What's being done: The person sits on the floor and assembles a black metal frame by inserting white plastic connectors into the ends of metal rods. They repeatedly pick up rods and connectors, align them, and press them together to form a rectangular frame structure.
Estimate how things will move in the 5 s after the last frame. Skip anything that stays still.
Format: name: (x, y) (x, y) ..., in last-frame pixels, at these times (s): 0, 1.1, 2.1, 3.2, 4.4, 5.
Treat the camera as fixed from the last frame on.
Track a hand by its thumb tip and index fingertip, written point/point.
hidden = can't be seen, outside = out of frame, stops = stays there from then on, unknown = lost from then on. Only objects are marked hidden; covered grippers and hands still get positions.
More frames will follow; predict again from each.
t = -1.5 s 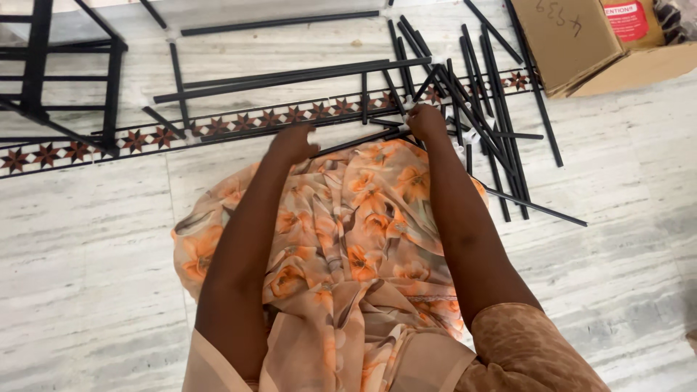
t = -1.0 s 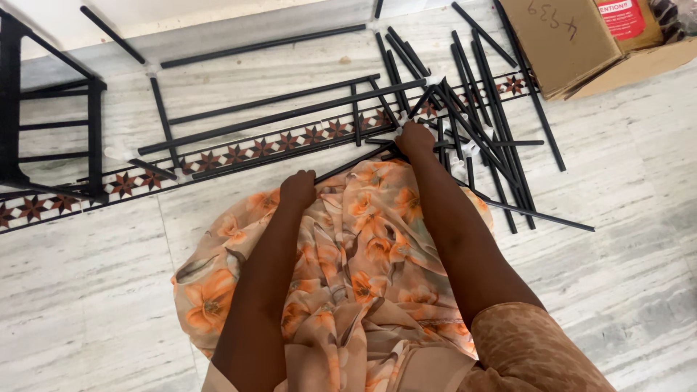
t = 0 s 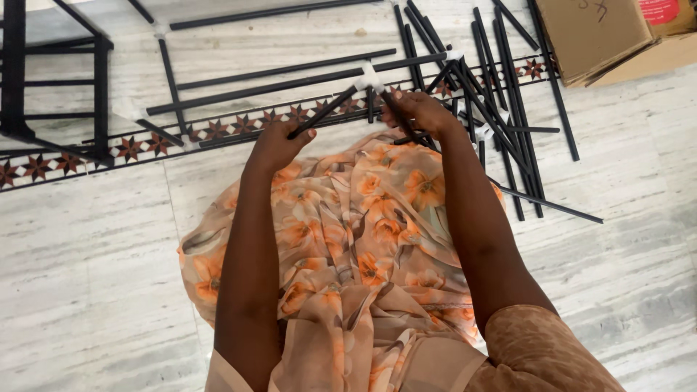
medium black metal rod: (323, 112) (310, 65) (316, 58) (355, 69) (324, 52) (376, 52)
white plastic connector: (369, 78) (408, 39) (398, 18) (461, 36) (364, 133) (344, 140)
short black metal rod: (399, 117) (418, 90) (417, 70) (520, 26) (426, 106) (391, 155)
left hand: (317, 132)/(302, 141) (229, 89)/(244, 82) (244, 91)/(246, 80) (265, 89)/(257, 75) (388, 138)/(359, 101) (357, 126)/(351, 102)
right hand: (397, 90)/(388, 108) (423, 73)/(409, 79) (416, 69)/(415, 57) (509, 37)/(504, 25) (411, 108)/(404, 112) (380, 147)/(373, 155)

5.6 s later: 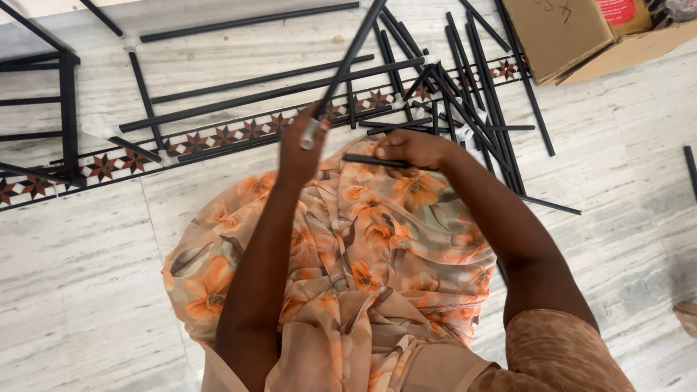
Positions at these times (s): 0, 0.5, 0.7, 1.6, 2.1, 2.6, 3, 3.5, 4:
medium black metal rod: (351, 54) (384, 140) (388, 157) (391, 161) (383, 143) (415, 103) (341, 93) (343, 87) hidden
white plastic connector: (311, 133) (281, 117) (287, 116) (330, 128) (318, 123) (295, 124) (342, 145) (355, 138) (349, 133)
short black metal rod: (378, 161) (446, 90) hidden hidden hidden hidden hidden hidden hidden
left hand: (320, 119)/(313, 96) (295, 110)/(300, 114) (303, 114)/(308, 120) (329, 150)/(331, 124) (337, 126)/(333, 123) (298, 116)/(307, 111) (342, 132)/(350, 126) (349, 146)/(361, 127) (339, 140)/(344, 121)
right hand: (379, 149)/(383, 164) (451, 111)/(448, 113) (431, 144)/(411, 141) (411, 174)/(403, 158) (417, 158)/(417, 147) (419, 144)/(411, 140) (355, 152)/(356, 144) (382, 129)/(379, 131) (445, 8)/(452, 7)

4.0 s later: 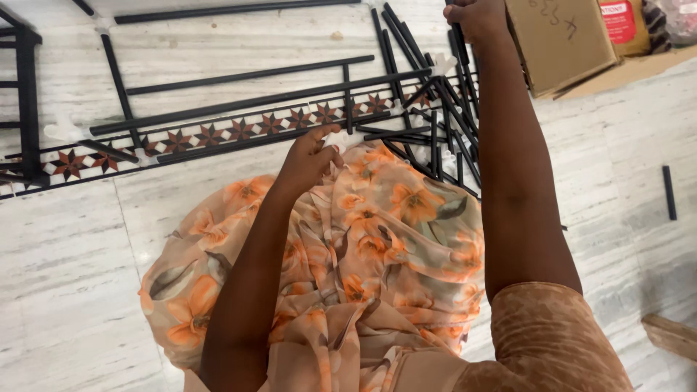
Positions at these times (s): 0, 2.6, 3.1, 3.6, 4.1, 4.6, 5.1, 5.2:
white plastic connector: (342, 142) (311, 160) (310, 158) (305, 158) (300, 158) hidden hidden hidden
short black metal rod: (347, 99) (347, 99) (347, 99) (347, 99) (347, 99) (351, 105) (377, 124) (389, 131)
left hand: (331, 150)/(337, 128) (311, 162)/(306, 155) (309, 164)/(305, 153) (304, 164)/(302, 152) (296, 159)/(293, 146) (302, 168)/(295, 147) (307, 161)/(294, 142) (306, 161)/(292, 142)

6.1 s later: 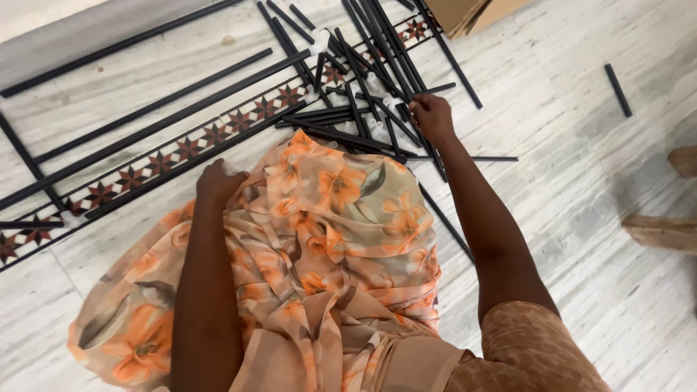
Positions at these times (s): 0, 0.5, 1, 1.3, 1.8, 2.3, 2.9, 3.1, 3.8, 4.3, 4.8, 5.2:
white plastic connector: (231, 169) hidden hidden hidden hidden hidden hidden hidden hidden hidden (245, 101) (154, 107)
medium black metal rod: (408, 8) (408, 8) (408, 8) hidden hidden hidden outside (389, 4) outside outside outside outside
left hand: (247, 176)/(220, 161) (246, 172)/(217, 155) (245, 167)/(220, 155) (245, 166)/(222, 152) (245, 163)/(222, 150) (245, 162)/(219, 147) (261, 183)/(218, 162) (262, 178)/(220, 160) (259, 168)/(244, 158) (255, 157)/(249, 153) (241, 103)/(236, 92) (150, 102)/(142, 98)
right hand: (410, 106)/(409, 106) (379, 113)/(387, 118) (399, 105)/(407, 95) (392, 116)/(394, 107) (421, 106)/(421, 101) (460, 88)/(466, 74) (409, 23)/outside (405, 30)/(410, 27) (324, 8)/(330, 2) (322, 10)/(329, 5) (305, 25)/(309, 11) (355, 11)/(346, 10)

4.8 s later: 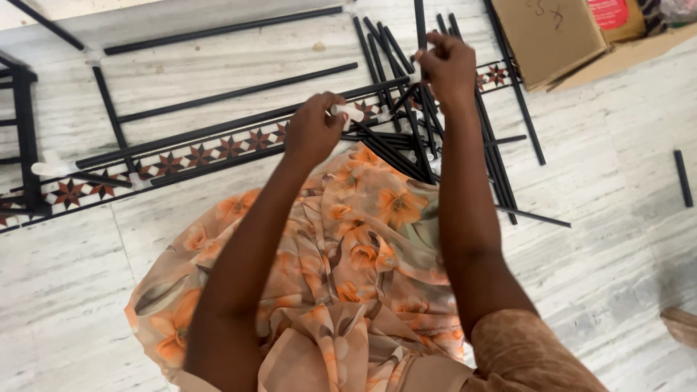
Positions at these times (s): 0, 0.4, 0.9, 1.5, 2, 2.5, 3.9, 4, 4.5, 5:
white plastic connector: (347, 113) (267, 104) (269, 93) (273, 89) (324, 103) (348, 114) (352, 119) (348, 119) (343, 117) (262, 114)
medium black metal rod: (420, 24) (465, 24) (478, 32) (468, 28) (384, 36) (363, 50) (353, 60) (348, 60) (329, 60) (231, 66)
left hand: (344, 115)/(341, 103) (266, 99)/(259, 94) (265, 91)/(253, 80) (270, 91)/(261, 82) (324, 99)/(324, 86) (341, 108)/(344, 114) (340, 112)/(343, 116) (336, 108)/(340, 112) (355, 128)/(343, 98) (262, 127)/(255, 88)
right hand: (419, 53)/(425, 41) (471, 49)/(463, 47) (451, 50)/(444, 53) (453, 41)/(446, 44) (399, 59)/(387, 54) (361, 75)/(360, 65) (350, 93)/(349, 88) (348, 97)/(346, 88) (346, 88)/(344, 81) (257, 125)/(243, 92)

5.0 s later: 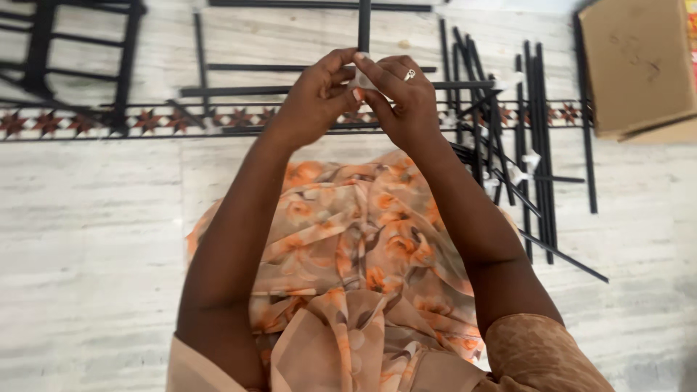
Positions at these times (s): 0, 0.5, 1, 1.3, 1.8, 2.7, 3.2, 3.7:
white plastic connector: (363, 81) (182, 64) (157, 58) (184, 53) (376, 123) (440, 105) (379, 135) (388, 153)
medium black metal rod: (365, 24) (170, 33) (152, 40) (176, 29) (377, 35) (427, 42) (328, 57) (173, 28)
left hand: (357, 93)/(359, 55) (142, 93)/(141, 74) (153, 86)/(160, 70) (168, 64)/(178, 56) (378, 86)/(377, 78) (389, 114)/(397, 101) (349, 68)/(355, 77) (183, 35)/(172, 32)
right hand: (355, 90)/(358, 54) (190, 87)/(173, 61) (163, 75)/(146, 55) (189, 71)/(181, 41) (364, 138)/(375, 113) (430, 106)/(439, 86) (376, 129)/(374, 122) (376, 128)/(393, 139)

